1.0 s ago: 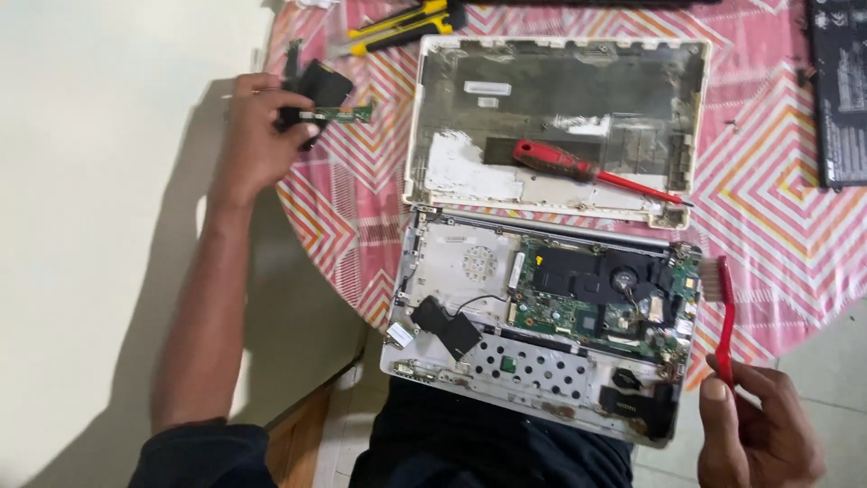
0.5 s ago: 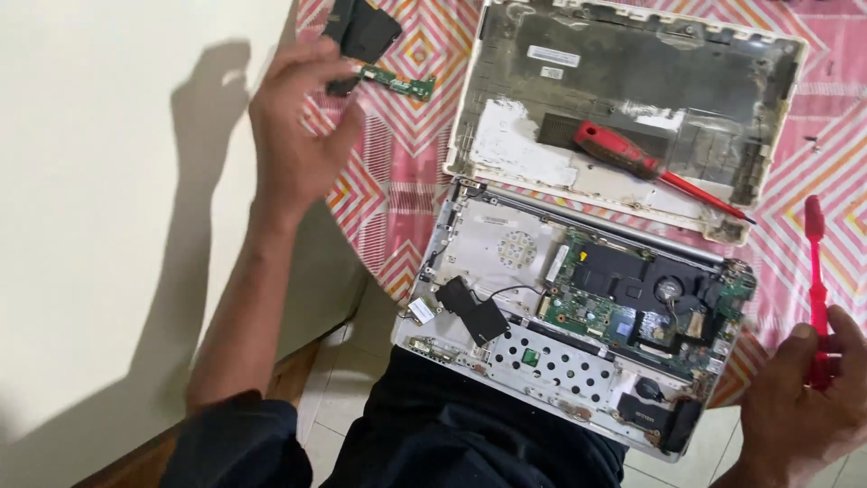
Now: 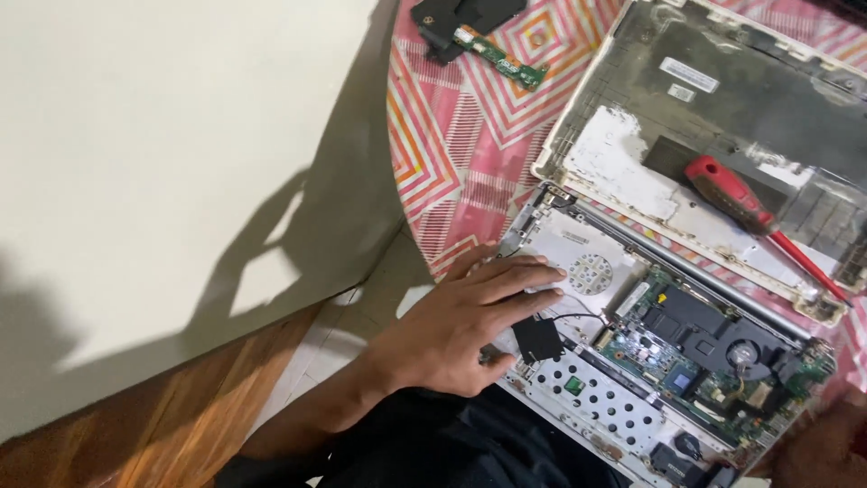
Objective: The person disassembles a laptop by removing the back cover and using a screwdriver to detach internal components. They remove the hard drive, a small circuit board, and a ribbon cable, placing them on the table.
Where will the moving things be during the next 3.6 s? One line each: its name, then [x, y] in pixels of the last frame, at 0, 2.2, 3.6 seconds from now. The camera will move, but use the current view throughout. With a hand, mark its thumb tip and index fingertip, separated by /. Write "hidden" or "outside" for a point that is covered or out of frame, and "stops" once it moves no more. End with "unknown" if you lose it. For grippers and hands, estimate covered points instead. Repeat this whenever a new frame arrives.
flat black component with thin cable: [536, 336] [546, 348] [516, 382]
left hand: [520, 356]/[561, 297] [546, 348]/[555, 324] [497, 350]/[527, 375]
right hand: [856, 397]/[818, 402] outside [569, 398]/[576, 396]

